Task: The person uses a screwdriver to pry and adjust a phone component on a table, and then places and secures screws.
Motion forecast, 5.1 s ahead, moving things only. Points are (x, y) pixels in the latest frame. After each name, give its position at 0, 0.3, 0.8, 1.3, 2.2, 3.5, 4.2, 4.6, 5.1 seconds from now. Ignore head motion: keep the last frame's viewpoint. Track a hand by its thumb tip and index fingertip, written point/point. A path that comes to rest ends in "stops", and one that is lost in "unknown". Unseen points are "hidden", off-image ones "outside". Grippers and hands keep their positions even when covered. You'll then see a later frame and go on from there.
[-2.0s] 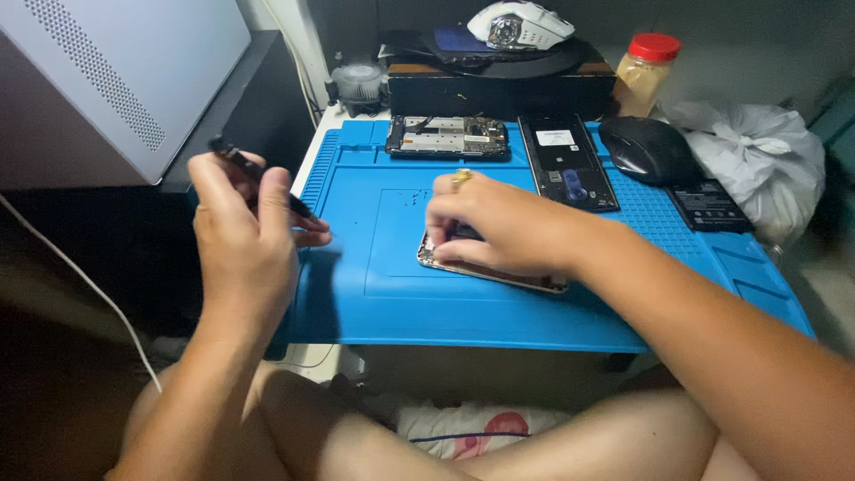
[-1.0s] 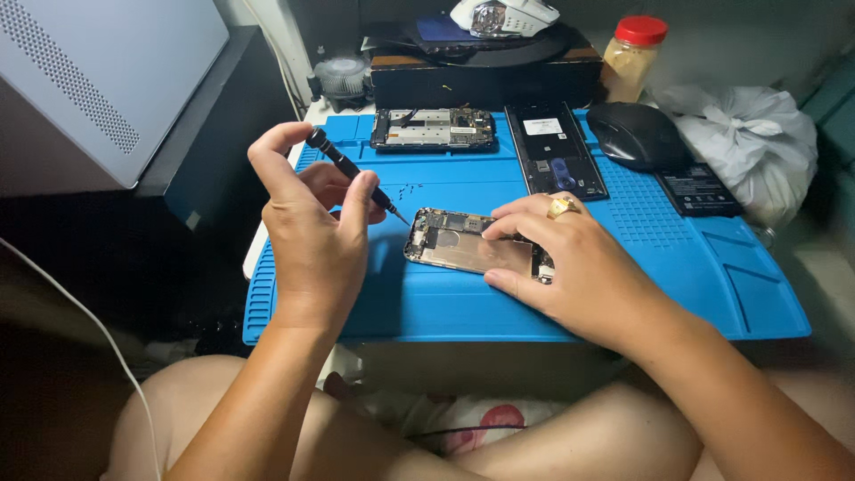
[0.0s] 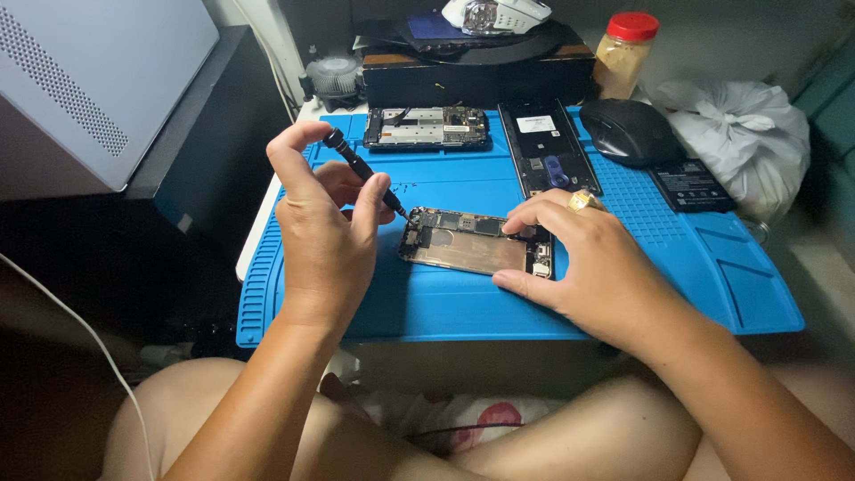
black precision screwdriver: (366, 174) (369, 173) (399, 168) (402, 169) (407, 167) (409, 168) (282, 152) (272, 162) (236, 172)
left hand: (382, 177)/(331, 140) (387, 177)/(339, 135) (409, 183)/(387, 119) (408, 167)/(389, 116) (420, 155)/(399, 119) (412, 172)/(397, 119) (304, 154)/(276, 134) (285, 158)/(263, 146) (232, 162)/(219, 155)
right hand: (501, 279)/(505, 234) (499, 279)/(505, 238) (500, 280)/(510, 241) (500, 279)/(508, 241) (497, 280)/(509, 243) (498, 279)/(510, 244) (495, 272)/(503, 237) (490, 213)/(484, 207) (472, 212)/(481, 216)

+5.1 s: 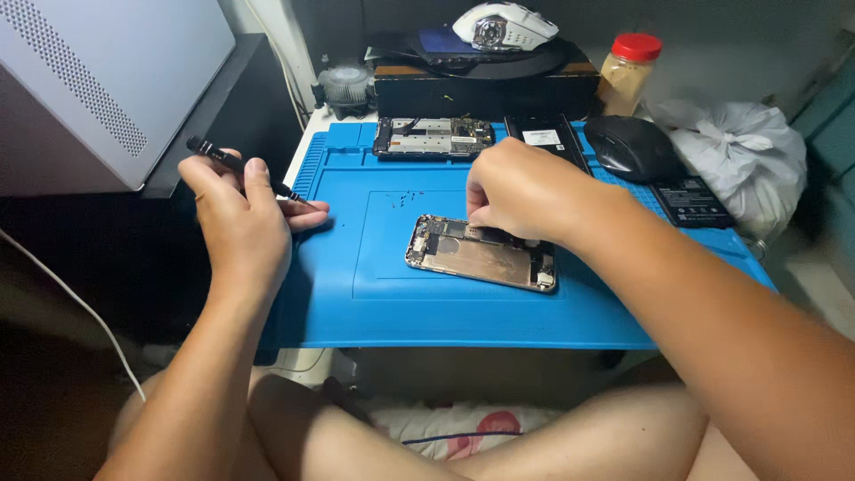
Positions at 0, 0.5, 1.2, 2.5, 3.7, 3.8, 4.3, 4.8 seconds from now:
black precision screwdriver: (254, 175) (256, 177) (259, 176) (263, 179) (379, 173) (427, 182) (483, 198) (491, 201)
tiny metal plate: hidden hidden hidden (495, 192) (345, 175) (334, 174) stops
left hand: (251, 165)/(238, 158) (252, 167)/(238, 157) (257, 166)/(245, 158) (256, 170)/(247, 157) (392, 168)/(375, 155) (439, 178)/(423, 166) (491, 192)/(476, 182) (495, 194)/(479, 184)
right hand: (480, 221)/(488, 224) (474, 231)/(486, 226) (484, 214)/(462, 207) (484, 193)/(491, 191) (576, 216)/(566, 204) (575, 245)/(561, 231) (543, 267)/(541, 228) (519, 286)/(529, 232)

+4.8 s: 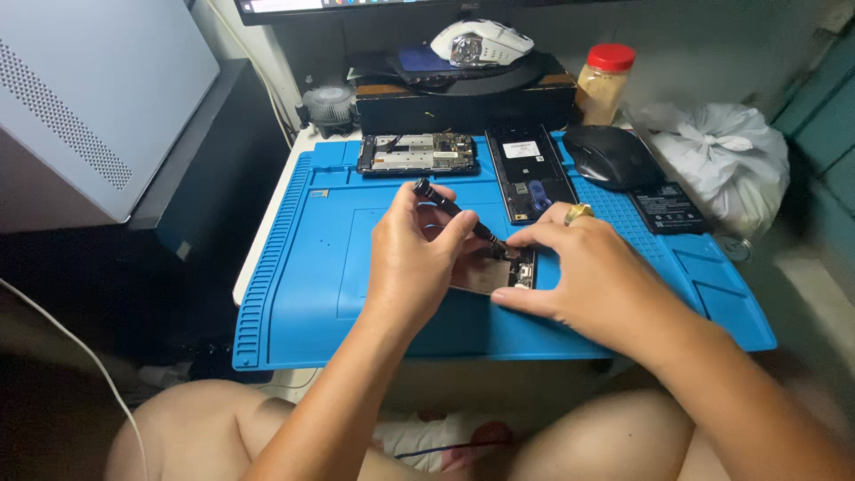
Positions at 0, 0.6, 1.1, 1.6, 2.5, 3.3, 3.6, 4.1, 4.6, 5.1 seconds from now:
black precision screwdriver: (466, 219) (399, 211) (375, 204) (370, 204) (373, 209) (409, 209) (427, 205) (463, 197) (467, 195) (464, 180)
open phone chassis with copper-colored interior: (473, 266) (457, 272) stops
left hand: (470, 213)/(454, 203) (403, 204)/(386, 189) (372, 196)/(359, 188) (369, 195)/(355, 187) (375, 207)/(354, 190) (419, 209)/(383, 169) (437, 210)/(410, 161) (462, 206)/(469, 134) (461, 192)/(469, 145) (468, 184)/(466, 143)
right hand: (499, 301)/(508, 247) (507, 261)/(504, 256) (487, 262)/(489, 255) (482, 265)/(485, 256) (487, 264)/(482, 268) (485, 313)/(482, 284) stops

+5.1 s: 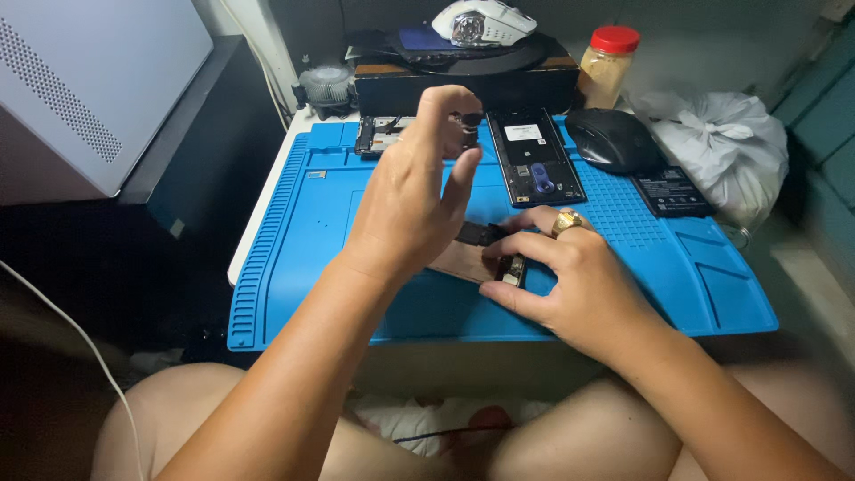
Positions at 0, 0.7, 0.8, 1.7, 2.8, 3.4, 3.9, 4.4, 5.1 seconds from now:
black precision screwdriver: (469, 150) (454, 171) (456, 169) (428, 162) (217, 183) (220, 184) (357, 212) (344, 211) (249, 232)
narrow phone logic board with flex cable: (468, 232) (468, 232) (468, 232) (468, 232) (426, 222) (421, 221) (402, 198) (389, 197) (303, 173)
left hand: (472, 154)/(472, 110) (466, 163)/(445, 121) (450, 156)/(451, 114) (439, 176)/(402, 103) (215, 162)/(199, 163) (205, 164)/(205, 161) (394, 205)/(401, 213) (376, 180)/(373, 213) (291, 177)/(295, 188)
right hand: (486, 286)/(490, 260) (487, 285)/(491, 261) (487, 286)/(491, 262) (490, 286)/(492, 261) (446, 227)/(458, 226) (443, 210)/(451, 216) (413, 190)/(413, 202) (397, 191)/(398, 204) (502, 226)/(494, 236)

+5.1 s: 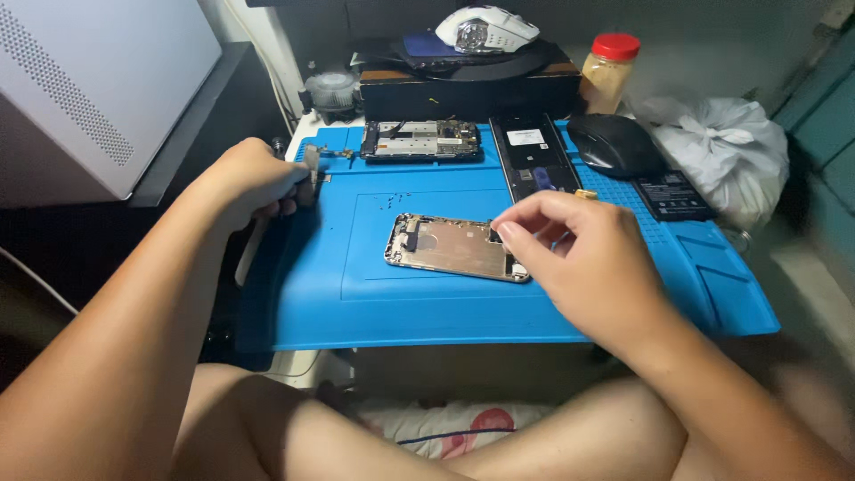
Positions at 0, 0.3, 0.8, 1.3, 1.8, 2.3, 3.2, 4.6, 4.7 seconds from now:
black precision screwdriver: (256, 234) (260, 229) (316, 186) (343, 179) (354, 176) (383, 168) (381, 167) (384, 172) (388, 171)
left hand: (297, 180)/(302, 191) (324, 164)/(294, 196) (329, 178)/(321, 164) (365, 183)/(311, 138) (373, 180)/(333, 134) (391, 184)/(372, 111) (396, 173)/(368, 123) (386, 157)/(370, 124) (381, 159)/(378, 122)
right hand: (505, 228)/(497, 238) (518, 228)/(512, 231) (431, 280)/(431, 225) (429, 272)/(430, 238) (427, 271)/(432, 242) (432, 273)/(435, 238) stops

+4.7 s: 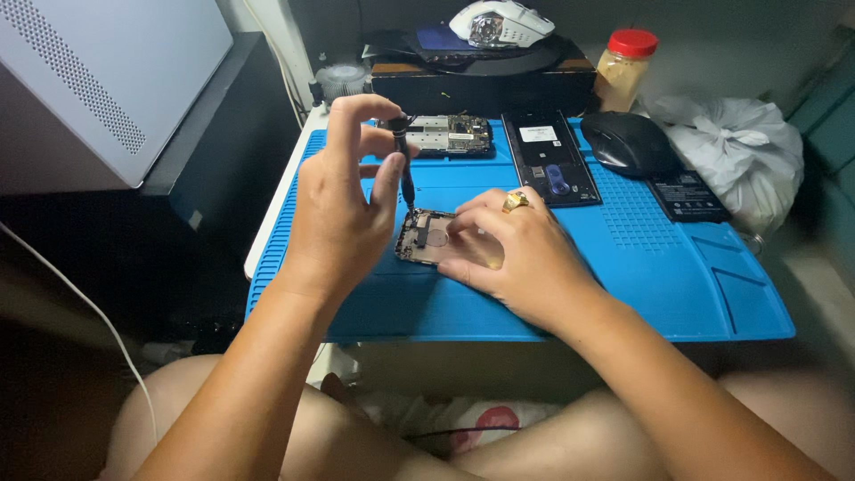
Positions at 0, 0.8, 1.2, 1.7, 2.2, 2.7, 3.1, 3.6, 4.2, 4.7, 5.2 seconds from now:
black precision screwdriver: (405, 166) (401, 166) (366, 162) (266, 174) (249, 174) (227, 180) (235, 181) stops
left hand: (398, 153)/(396, 115) (402, 166)/(385, 123) (378, 170)/(327, 101) (276, 169)/(252, 156) (247, 160)/(232, 150) (224, 168)/(209, 163) (227, 171)/(216, 163) (229, 170)/(219, 163) (235, 168)/(223, 161) (239, 169)/(225, 162) (232, 168)/(221, 163)
right hand: (443, 269)/(451, 238) (444, 269)/(448, 237) (447, 270)/(451, 241) (418, 230)/(422, 224) (420, 223)/(421, 226) (428, 216)/(427, 221) (416, 227)/(416, 225) (413, 224)/(413, 228) (417, 227)/(418, 232) (384, 202)/(393, 213) (313, 209)/(326, 216)

